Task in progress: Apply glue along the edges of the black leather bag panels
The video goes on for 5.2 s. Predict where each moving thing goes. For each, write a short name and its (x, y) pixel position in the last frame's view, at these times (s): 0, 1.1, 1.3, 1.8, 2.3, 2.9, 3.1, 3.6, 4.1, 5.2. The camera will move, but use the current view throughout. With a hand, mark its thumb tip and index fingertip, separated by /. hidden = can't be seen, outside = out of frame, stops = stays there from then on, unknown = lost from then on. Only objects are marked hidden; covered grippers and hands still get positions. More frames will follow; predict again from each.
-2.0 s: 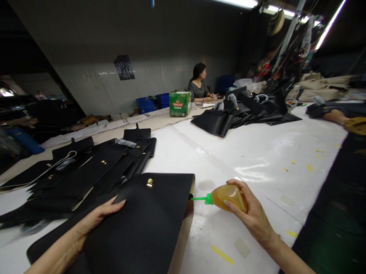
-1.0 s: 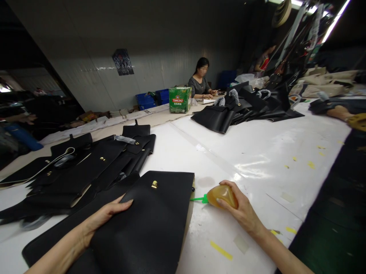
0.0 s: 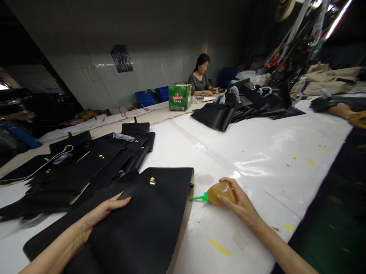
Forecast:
black leather bag with gold clasp: (138, 222) (135, 229) (134, 232) (134, 233) (134, 234) (133, 235) (133, 234) (130, 236) (126, 241) (127, 250)
amber glue bottle with green nozzle: (220, 194) (218, 214) (220, 210) (218, 199) (219, 210) (220, 211) (217, 204) (218, 221) (209, 261) (209, 272)
left hand: (136, 201)/(132, 190) (128, 208)/(131, 195) (126, 211)/(129, 197) (124, 214)/(130, 197) (124, 212)/(130, 198) (123, 214)/(130, 198) (122, 215)/(129, 199) (120, 216)/(127, 199) (118, 217)/(126, 201) (112, 219)/(123, 201)
right hand: (221, 193)/(222, 182) (219, 211)/(219, 197) (220, 210)/(221, 197) (220, 201)/(223, 189) (220, 207)/(223, 196) (220, 206)/(223, 196) (218, 202)/(221, 192) (218, 224)/(222, 209) (212, 251)/(215, 228) (214, 265)/(216, 239)

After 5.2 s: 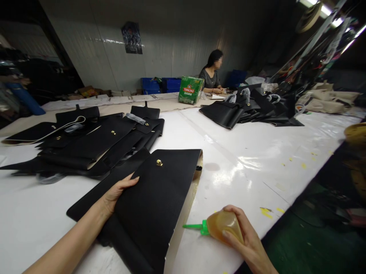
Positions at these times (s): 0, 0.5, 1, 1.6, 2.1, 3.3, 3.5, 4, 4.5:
amber glue bottle with green nozzle: (222, 227) (223, 223) (227, 203) (225, 210) (223, 231) (225, 243) (225, 253) (226, 238) (226, 254)
left hand: (140, 181)/(145, 170) (140, 180)/(145, 171) (142, 180)/(146, 170) (138, 182)/(143, 169) (139, 180)/(143, 168) (135, 183)/(139, 171) (135, 183)/(140, 171) (136, 182)/(140, 169) (143, 156)/(149, 155)
right hand: (228, 222)/(228, 206) (226, 223)/(227, 206) (229, 205)/(233, 192) (227, 210)/(229, 196) (226, 230)/(226, 212) (228, 247)/(228, 225) (228, 253)/(225, 229) (230, 244)/(231, 223) (228, 256)/(226, 232)

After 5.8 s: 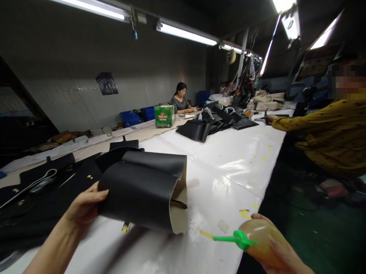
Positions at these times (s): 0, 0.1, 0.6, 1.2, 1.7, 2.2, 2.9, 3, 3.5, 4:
black leather bag with gold clasp: (140, 189) (141, 199) (143, 195) (148, 193) (149, 194) (148, 194) (149, 194) (149, 194) (149, 195) (149, 197)
amber glue bottle with green nozzle: (260, 239) (250, 229) (206, 181) (204, 178) (206, 184) (206, 192) (205, 180) (205, 182) (205, 180) (209, 193)
left hand: (108, 193)/(112, 182) (113, 201)/(118, 189) (115, 196)/(121, 183) (117, 196)/(125, 183) (120, 195)/(127, 182) (120, 197)/(126, 184) (120, 198)/(128, 185) (120, 197)/(127, 185) (120, 198)/(127, 186) (122, 201)/(126, 189)
right hand: (265, 229)/(254, 215) (255, 221)/(248, 209) (206, 180)/(209, 172) (205, 178)/(206, 171) (206, 183)/(207, 176) (206, 188)/(206, 181) (205, 179)/(207, 172) (205, 181)/(206, 174) (206, 179)/(207, 173) (210, 190)/(210, 182)

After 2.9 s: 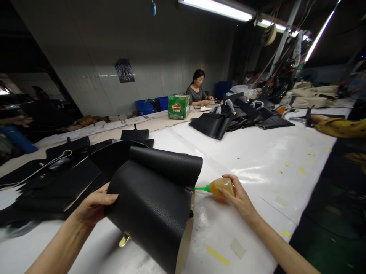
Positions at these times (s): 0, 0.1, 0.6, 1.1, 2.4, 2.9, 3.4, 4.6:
black leather bag with gold clasp: (150, 199) (150, 199) (150, 200) (149, 203) (148, 207) (148, 209) (150, 215) (122, 256)
amber glue bottle with green nozzle: (221, 188) (220, 191) (221, 189) (226, 208) (228, 236) (229, 224) (242, 238) (236, 260)
left hand: (115, 200)/(126, 184) (114, 199)/(126, 184) (114, 201)/(125, 185) (116, 205)/(124, 189) (110, 215)/(122, 197) (112, 215)/(123, 198) (124, 211)/(137, 193) (80, 253)/(90, 220)
right hand: (222, 188)/(224, 178) (222, 191)/(223, 181) (222, 188)/(225, 179) (228, 205)/(228, 193) (228, 231)/(228, 213) (230, 229)/(231, 212) (244, 235)/(242, 219) (236, 260)/(236, 236)

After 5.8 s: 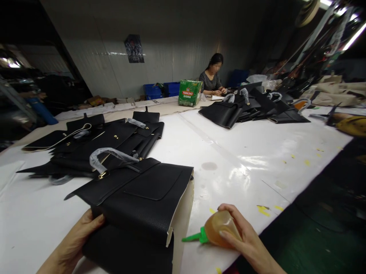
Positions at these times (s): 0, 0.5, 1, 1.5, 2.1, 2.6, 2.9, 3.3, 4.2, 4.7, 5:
amber glue bottle with green nozzle: (221, 229) (223, 220) (219, 236) (222, 205) (220, 190) (222, 195) (219, 223) (219, 237) outside outside outside
left hand: (110, 213)/(111, 206) (111, 217)/(114, 208) (111, 218)/(113, 211) (115, 216)/(115, 210) (111, 211)/(116, 196) (109, 216)/(112, 189) (109, 197)/(110, 188) (102, 212)/(103, 202) (97, 218)/(101, 201) (99, 220)/(102, 204) (101, 221)/(104, 205)
right hand: (223, 221)/(223, 204) (225, 227)/(224, 210) (223, 230)/(221, 211) (223, 205)/(224, 192) (221, 192)/(223, 181) (223, 196)/(225, 185) (220, 227)/(219, 209) (219, 238)/(220, 219) outside/(216, 257) outside/(212, 260) outside/(214, 254)

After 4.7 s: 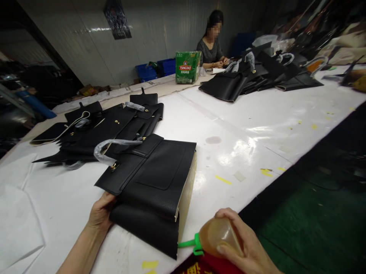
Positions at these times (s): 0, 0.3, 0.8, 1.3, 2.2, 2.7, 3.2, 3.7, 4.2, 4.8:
black leather bag with gold clasp: (152, 188) (152, 188) (152, 187) (149, 190) (147, 162) (160, 139) (156, 162) (156, 164) stops
amber glue bottle with green nozzle: (219, 238) (221, 227) (221, 225) (225, 232) (279, 194) (295, 176) (231, 168) (224, 172) (222, 178) (221, 179)
left hand: (117, 190)/(117, 178) (119, 191)/(119, 179) (114, 187)/(116, 181) (113, 189)/(113, 178) (109, 151)/(108, 141) (137, 152)/(134, 139) (130, 174)/(126, 160) (130, 175)/(124, 160) (130, 175)/(127, 161) (130, 176)/(127, 162)
right hand: (222, 233)/(221, 210) (223, 227)/(222, 206) (222, 228)/(221, 207) (225, 237)/(223, 215) (291, 186)/(277, 171) (310, 173)/(293, 163) (233, 164)/(235, 157) (224, 171)/(226, 163) (223, 177)/(225, 169) (223, 176)/(223, 166)

